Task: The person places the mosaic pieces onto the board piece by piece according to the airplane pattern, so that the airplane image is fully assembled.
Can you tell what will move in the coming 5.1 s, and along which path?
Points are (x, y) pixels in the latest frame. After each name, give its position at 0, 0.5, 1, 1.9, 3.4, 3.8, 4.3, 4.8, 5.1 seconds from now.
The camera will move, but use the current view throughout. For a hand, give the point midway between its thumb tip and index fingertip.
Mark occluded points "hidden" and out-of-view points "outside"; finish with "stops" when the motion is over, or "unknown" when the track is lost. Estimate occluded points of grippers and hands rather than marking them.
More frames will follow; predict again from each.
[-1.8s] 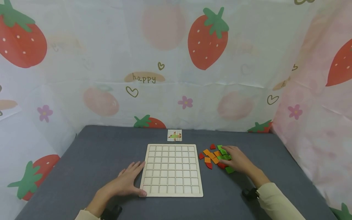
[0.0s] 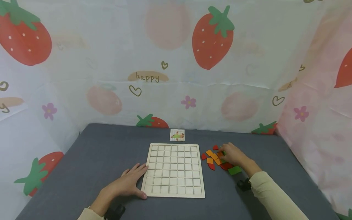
orange square tile: (220, 154) (220, 154) (219, 153) (218, 152) (198, 163) (196, 165) stops
right hand: (213, 153) (214, 153) (212, 152) (210, 152) (192, 162) (190, 164) stops

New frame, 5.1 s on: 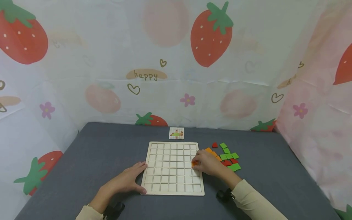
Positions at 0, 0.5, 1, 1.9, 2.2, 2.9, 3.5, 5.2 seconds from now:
right hand: (189, 162) (191, 157) (203, 147) (208, 144) (209, 144) (208, 145) (207, 145) (203, 146)

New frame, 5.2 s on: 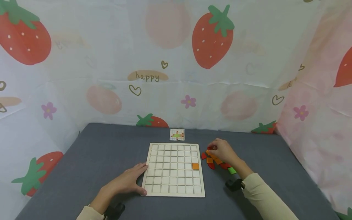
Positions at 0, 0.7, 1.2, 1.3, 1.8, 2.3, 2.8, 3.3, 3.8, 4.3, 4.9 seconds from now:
red quarter-circle tile: (212, 148) (208, 149) (205, 149) (204, 149) (201, 151) (197, 154) (195, 156) (194, 158) stops
right hand: (204, 147) (200, 148) (198, 148) (197, 148) (194, 150) (191, 153) (189, 155) (188, 157) (188, 157) (189, 155) (197, 150)

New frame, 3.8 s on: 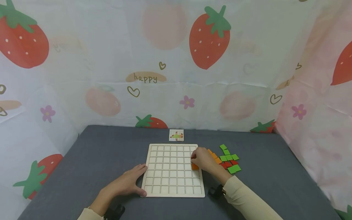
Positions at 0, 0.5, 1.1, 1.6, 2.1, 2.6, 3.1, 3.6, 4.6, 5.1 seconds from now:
right hand: (188, 157) (189, 155) (197, 150) (203, 152) (205, 159) (205, 162) (206, 164) stops

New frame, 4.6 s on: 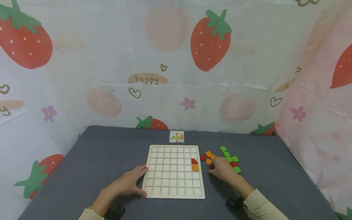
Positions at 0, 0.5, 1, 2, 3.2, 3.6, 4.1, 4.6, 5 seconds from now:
red quarter-circle tile: (212, 167) (212, 167) (212, 163) (209, 162) (202, 166) (198, 169) (196, 172) stops
right hand: (205, 167) (205, 167) (204, 162) (201, 161) (194, 164) (192, 168) (189, 171) stops

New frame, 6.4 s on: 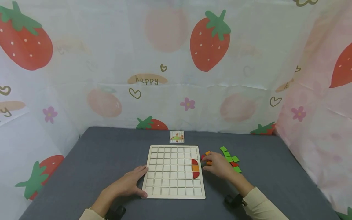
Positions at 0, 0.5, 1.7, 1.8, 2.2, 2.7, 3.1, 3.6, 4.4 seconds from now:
orange square tile: (213, 157) (213, 157) (214, 156) (214, 156) (213, 155) (215, 153) (213, 152) stops
right hand: (199, 162) (205, 157) (207, 156) (207, 156) (207, 155) (207, 153) (206, 152) (204, 151) (203, 151)

